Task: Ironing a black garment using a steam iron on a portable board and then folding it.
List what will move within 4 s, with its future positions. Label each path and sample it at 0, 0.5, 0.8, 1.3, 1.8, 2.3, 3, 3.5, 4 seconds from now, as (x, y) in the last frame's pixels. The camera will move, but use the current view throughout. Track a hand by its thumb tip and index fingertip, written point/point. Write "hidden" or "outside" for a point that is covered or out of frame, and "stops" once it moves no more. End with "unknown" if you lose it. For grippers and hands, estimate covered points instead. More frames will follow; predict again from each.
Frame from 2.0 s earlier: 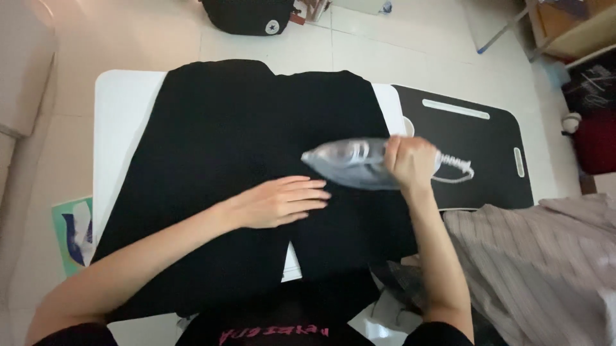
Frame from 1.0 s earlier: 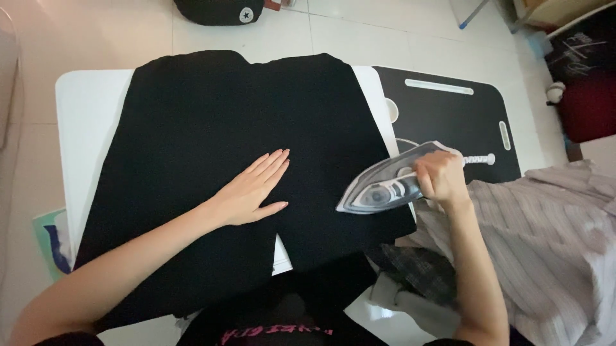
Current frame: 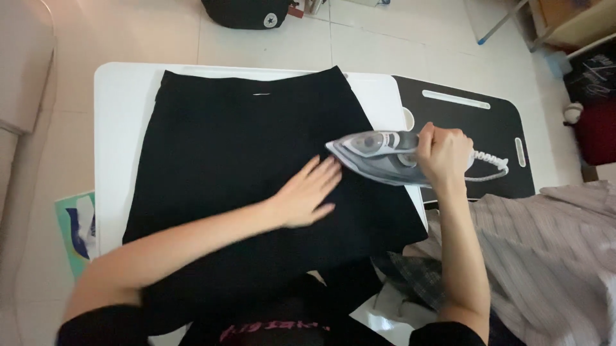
grey and white steam iron: (390, 157) (341, 158) (285, 150) (274, 147) (254, 137) (337, 118) (357, 148) (423, 126) (446, 155)
black shorts: (265, 183) (269, 198) (269, 196) (269, 196) (269, 196) (269, 196) (265, 201) (240, 203) (235, 205)
left hand: (331, 213)/(338, 183) (344, 254)/(363, 233) (345, 263)/(366, 237) (344, 262)/(365, 237) (347, 261)/(366, 236) (346, 263)/(366, 238) (241, 142)/(235, 107) (190, 151)/(185, 118) (144, 152)/(122, 146)
right hand: (430, 127)/(430, 156) (363, 133)/(376, 149) (295, 118)/(309, 134) (275, 116)/(297, 131) (260, 104)/(281, 116) (359, 84)/(368, 105) (382, 116)/(392, 140) (463, 92)/(456, 123) (454, 137)/(465, 154)

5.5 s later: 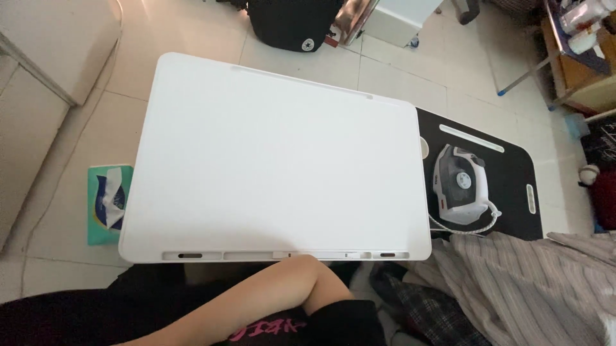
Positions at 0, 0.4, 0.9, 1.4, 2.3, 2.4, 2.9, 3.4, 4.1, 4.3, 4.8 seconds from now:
grey and white steam iron: (460, 185) (460, 185) (460, 185) (460, 185) (460, 185) (460, 185) (460, 185) (460, 185) (459, 187) (472, 193) (388, 159)
black shorts: (67, 315) (63, 304) (202, 278) (295, 161) (293, 191) (296, 193) (304, 193) (312, 180) stops
left hand: (157, 195)/(172, 203) (85, 233)/(61, 228) (127, 211)/(114, 196) unknown
right hand: outside/(41, 335) outside (348, 272)/(349, 229) (423, 130)/(467, 102) (440, 319)/(436, 328) (476, 332)/(475, 342) (376, 199)/(391, 177) (478, 182)/(478, 183) (493, 172)/(484, 184) (511, 176)/(505, 191) (421, 127)/(424, 152)

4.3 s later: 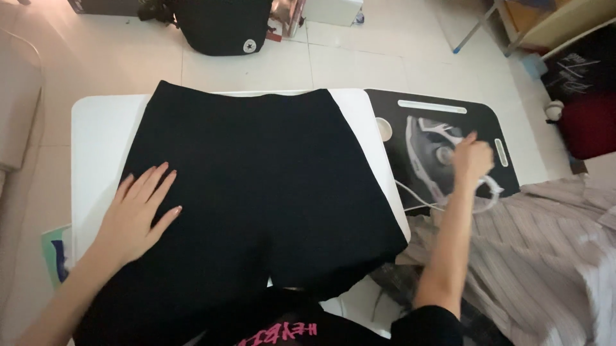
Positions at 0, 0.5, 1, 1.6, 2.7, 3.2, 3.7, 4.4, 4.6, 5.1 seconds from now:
grey and white steam iron: (441, 159) (342, 148) (324, 140) (325, 131) (332, 118) (297, 128) (287, 105) (221, 103) (225, 117) (255, 80)
black shorts: (250, 192) (250, 192) (250, 192) (237, 200) stops
left hand: (178, 208)/(172, 172) (292, 203)/(285, 194) (355, 266)/(360, 237) (347, 335)/(370, 336) (209, 180)/(177, 137) (210, 180)/(175, 137) (210, 181)/(171, 138) (214, 185)/(133, 156) (215, 185)/(135, 157) (207, 196)/(127, 160)
right hand: (473, 133)/(472, 149) (364, 108)/(375, 132) (340, 102)/(353, 118) (342, 95)/(356, 116) (358, 82)/(360, 100) (315, 89)/(324, 106) (311, 68)/(318, 84) (231, 59)/(245, 72) (225, 67)/(243, 82) (273, 37)/(283, 47)

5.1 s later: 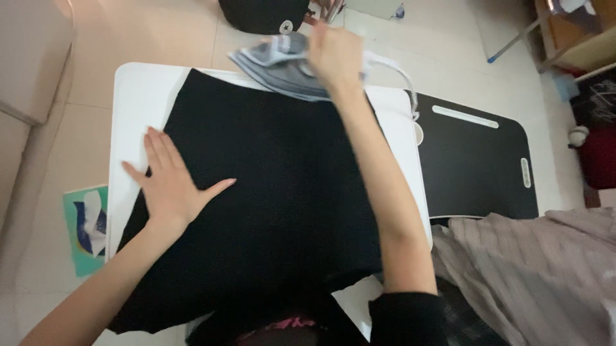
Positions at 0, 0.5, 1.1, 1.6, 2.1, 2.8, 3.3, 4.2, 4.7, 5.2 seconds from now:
grey and white steam iron: (294, 69) (372, 140) (364, 123) (346, 115) (344, 109) (345, 116) (387, 144) (349, 134) (334, 169) (317, 163)
left hand: (234, 181)/(161, 137) (335, 250)/(353, 221) (342, 247)/(360, 224) (343, 245)/(362, 223) (344, 238)/(362, 220) (341, 234)/(360, 219) (340, 232)/(359, 219) (272, 112)/(263, 81) (268, 105)/(265, 79) (239, 85)/(235, 67)
right hand: (317, 28)/(324, 39) (406, 103)/(410, 129) (394, 84)/(394, 107) (371, 81)/(371, 102) (372, 68)/(368, 92) (368, 81)/(370, 100) (417, 119)/(416, 137) (374, 110)/(377, 130) (356, 144)/(363, 159) (341, 137)/(345, 146)

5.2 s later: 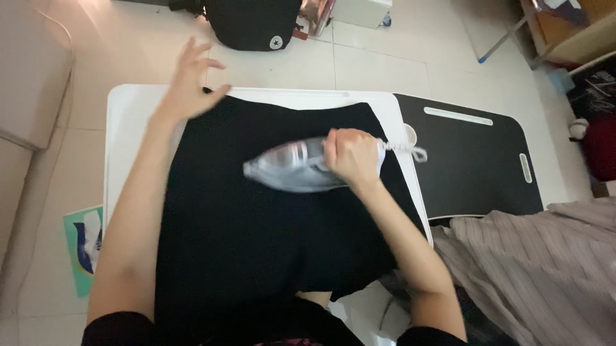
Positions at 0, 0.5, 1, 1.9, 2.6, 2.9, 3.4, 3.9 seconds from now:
grey and white steam iron: (308, 164) (285, 164) (244, 161) (257, 205) (246, 135) (263, 88) (333, 131) (326, 179)
left hand: (228, 91)/(223, 74) (208, 96)/(197, 97) (203, 95)/(192, 99) (202, 91)/(194, 95) (141, 50)/(146, 40) (146, 52)/(149, 41) (244, 130)/(230, 101) (245, 133)/(231, 100)
right hand: (331, 137)/(335, 146) (287, 132)/(302, 143) (247, 128)/(261, 137) (259, 188)/(273, 193) (256, 98)/(270, 111) (277, 41)/(290, 63) (354, 89)/(363, 111) (335, 155)/(351, 161)

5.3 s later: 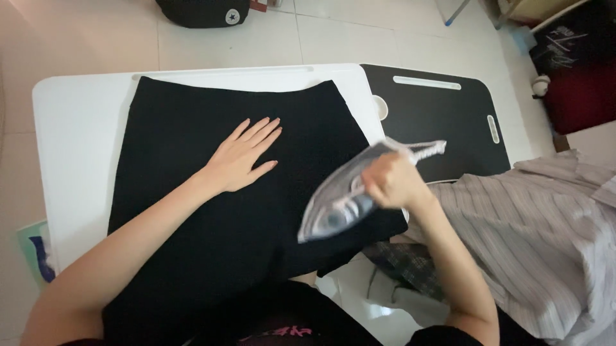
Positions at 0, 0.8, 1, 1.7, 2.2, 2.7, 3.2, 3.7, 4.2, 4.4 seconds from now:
grey and white steam iron: (348, 195) (367, 116) (365, 120) (332, 183) (370, 186) (367, 201) (375, 200) (341, 133) (271, 166) (295, 184)
black shorts: (241, 187) (249, 187) (235, 181) (231, 162) stops
left hand: (275, 163)/(282, 130) (275, 158)/(273, 119) (262, 144)/(259, 103) (249, 114)/(248, 81) (250, 111)/(248, 78) (252, 112)/(248, 79) (251, 112)/(246, 79) (218, 95)/(231, 77) (212, 93)/(230, 79) (214, 92)/(230, 79)
right hand: (361, 178)/(380, 183) (406, 79)/(402, 103) (404, 79)/(403, 101) (344, 159)/(363, 172) (398, 165)/(400, 178) (395, 180)/(402, 198) (396, 180)/(410, 192) (371, 102)/(377, 124) (279, 135)/(294, 145) (305, 166)/(318, 169)

